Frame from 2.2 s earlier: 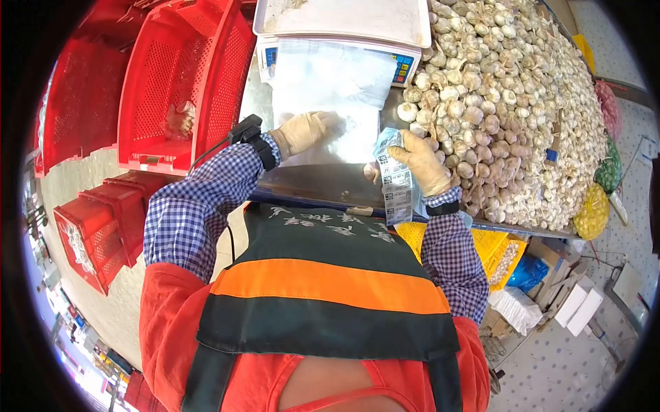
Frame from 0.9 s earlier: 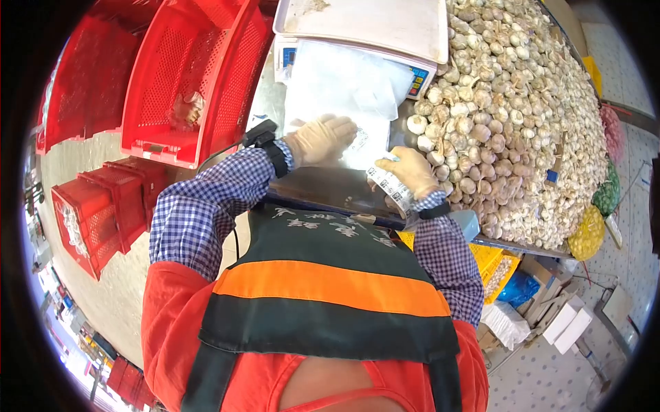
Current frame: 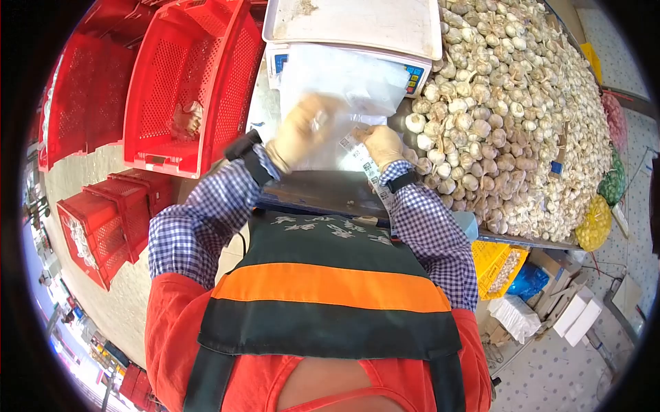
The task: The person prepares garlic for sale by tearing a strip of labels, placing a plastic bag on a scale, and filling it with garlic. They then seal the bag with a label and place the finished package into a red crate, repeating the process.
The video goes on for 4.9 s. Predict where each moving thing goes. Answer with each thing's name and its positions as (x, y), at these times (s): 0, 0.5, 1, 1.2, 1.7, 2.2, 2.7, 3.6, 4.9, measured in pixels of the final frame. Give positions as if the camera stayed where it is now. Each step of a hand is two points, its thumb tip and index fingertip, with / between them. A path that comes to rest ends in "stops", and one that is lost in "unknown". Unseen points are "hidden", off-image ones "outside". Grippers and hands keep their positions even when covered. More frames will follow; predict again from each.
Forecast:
strip of printed labels on blue backing: (371, 170) (400, 195) (385, 189) (377, 181) (391, 195) (391, 192) (393, 188) (389, 195) (386, 193)
left hand: (332, 114)/(339, 100) (341, 147)/(355, 139) (325, 85)/(331, 80) (335, 103)/(348, 87) (338, 149)/(350, 137) (341, 133)/(343, 127) (337, 119)/(336, 119) (338, 144)/(349, 134) (335, 134)/(340, 130)
right hand: (354, 132)/(366, 140) (390, 163)/(387, 166) (376, 151)/(375, 157) (365, 147)/(370, 151) (380, 173)/(383, 170) (385, 159)/(383, 154) (388, 158)/(382, 162) (383, 171)/(382, 168) (378, 170)/(375, 162)

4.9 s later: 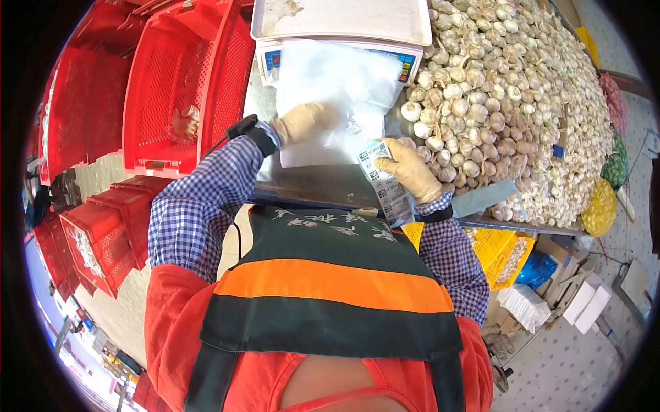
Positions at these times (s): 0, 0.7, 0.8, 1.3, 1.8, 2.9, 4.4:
strip of printed labels on blue backing: (384, 182) (365, 160) (375, 169) (397, 177) (368, 163) (361, 160) (391, 191)
clear plastic bags: (334, 115) (329, 117) (332, 118) (337, 118) (337, 118) (341, 104) (338, 124)
left hand: (330, 127)/(335, 122) (342, 141)/(349, 125) (344, 145)/(354, 130) (336, 122)/(345, 112) (350, 141)/(359, 126) (325, 87)/(328, 70) (345, 148)/(356, 138)
right hand: (374, 160)/(371, 152) (350, 133)/(368, 140) (356, 146)/(374, 148) (390, 161)/(385, 147) (357, 139)/(368, 143) (352, 137)/(363, 139) (376, 174)/(395, 170)

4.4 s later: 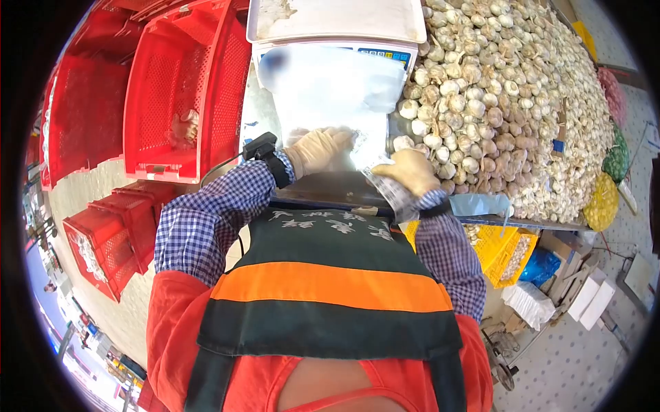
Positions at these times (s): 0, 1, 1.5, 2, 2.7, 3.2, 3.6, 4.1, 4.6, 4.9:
strip of printed labels on blue backing: (390, 190) (366, 161) (395, 184) (381, 182) (392, 193) (389, 184) (389, 182) (368, 163) (388, 191) (383, 186)
clear plastic bags: (335, 124) (335, 122) (337, 124) (335, 110) (337, 128) (342, 114) (337, 122) (345, 114) (340, 125) (341, 108)
left hand: (343, 147)/(354, 137) (345, 146)/(356, 133) (333, 135)/(332, 135) (333, 121)/(327, 117) (349, 147)/(353, 139) (335, 113)/(338, 113) (326, 140)/(333, 130) (341, 123)/(344, 107) (336, 138)/(337, 135) (339, 102)/(341, 99)
right hand: (375, 173)/(394, 169) (356, 142)/(377, 146) (387, 163)/(384, 155) (370, 159)/(367, 148) (373, 173)/(394, 166) (383, 162)/(380, 161) (381, 158)/(377, 152) (359, 135)/(370, 143) (383, 175)/(386, 167) (380, 163)/(377, 154)

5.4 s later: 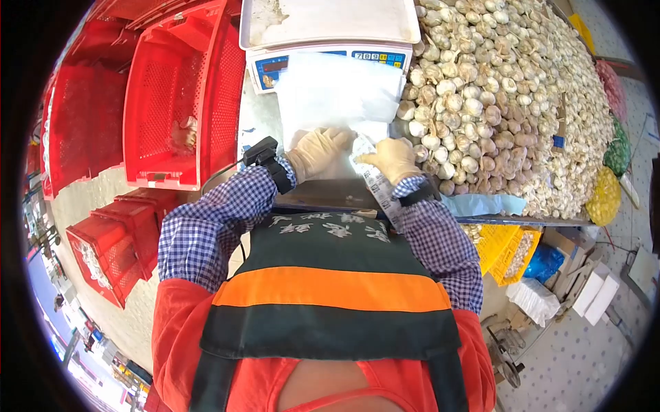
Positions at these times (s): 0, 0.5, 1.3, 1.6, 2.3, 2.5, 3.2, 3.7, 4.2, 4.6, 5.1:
strip of printed labels on blue backing: (374, 178) (389, 184) (398, 187) (387, 185) (399, 198) (394, 186) (374, 171) (388, 189) (370, 169) (395, 200) (391, 192)
clear plastic bags: (336, 124) (341, 117) (341, 129) (341, 119) (342, 131) (342, 127) (343, 130) (345, 126) (359, 110) (345, 132) (345, 116)
left hand: (338, 148)/(350, 135) (332, 120)/(335, 119) (349, 146)/(355, 141) (343, 118)/(340, 116) (342, 152)/(353, 141) (343, 143)/(350, 135) (346, 153)/(357, 140) (342, 143)/(349, 140) (345, 74)/(354, 59) (343, 154)/(353, 145) (347, 115)/(353, 110)
right hand: (361, 153)/(381, 156) (382, 164)/(376, 161) (390, 173)/(394, 165) (378, 166)/(374, 163) (384, 183)/(398, 181) (388, 170)/(385, 161) (362, 156)/(383, 152) (383, 172)/(379, 167) (362, 149)/(371, 151) (387, 189)/(399, 184) (385, 172)/(380, 165)

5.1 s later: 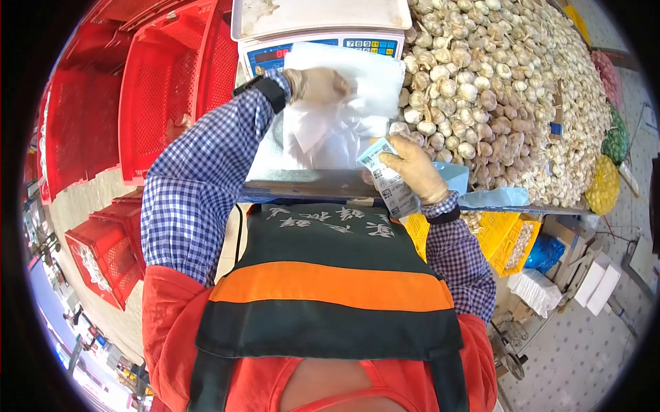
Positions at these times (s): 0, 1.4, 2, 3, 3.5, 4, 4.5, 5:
strip of printed labels on blue backing: (387, 178) (370, 161) (383, 183) (391, 194) (367, 159) (391, 193) (376, 172) (401, 194)
clear plastic bags: (338, 103) (337, 117) (338, 112) (340, 118) (340, 109) (341, 123) (348, 94) (340, 125)
left hand: (340, 102)/(346, 97) (340, 146)/(350, 132) (346, 117)/(347, 116) (343, 131)/(345, 130) (363, 126)/(373, 111) (343, 140)/(348, 132) (348, 74)/(355, 57) (344, 144)/(357, 139)
right hand: (380, 158)/(375, 151) (360, 142)/(376, 143) (379, 162)/(378, 150) (382, 173)/(377, 162) (354, 132)/(363, 133) (385, 178)/(386, 170) (362, 141)/(359, 134) (387, 178)/(402, 174)

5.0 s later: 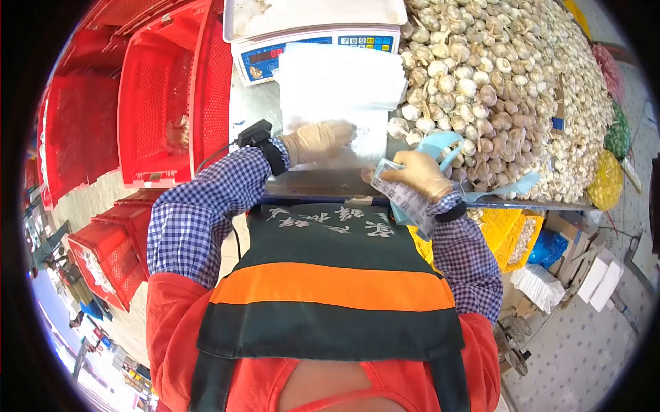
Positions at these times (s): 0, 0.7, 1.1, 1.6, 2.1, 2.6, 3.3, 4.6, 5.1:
strip of printed labels on blue backing: (400, 193) (371, 163) (386, 184) (375, 175) (392, 188) (384, 178) (397, 187) (394, 193) (382, 183)
clear plastic bags: (336, 124) (339, 103) (337, 118) (335, 116) (336, 118) (333, 112) (339, 123) (339, 123) (336, 93)
left hand: (342, 143)/(354, 138) (351, 103)/(362, 88) (340, 128)/(354, 119) (337, 140)/(351, 129) (340, 134)/(349, 122) (333, 115)/(341, 108) (339, 142)/(349, 131) (342, 145)/(352, 134) (326, 61)/(322, 57)
right hand: (385, 177)/(401, 172) (356, 132)/(358, 132) (368, 153)/(366, 150) (352, 148)/(374, 146) (379, 164)/(373, 154) (373, 156)/(367, 155) (378, 172)/(396, 167) (381, 178)/(384, 170) (368, 161)/(369, 153)

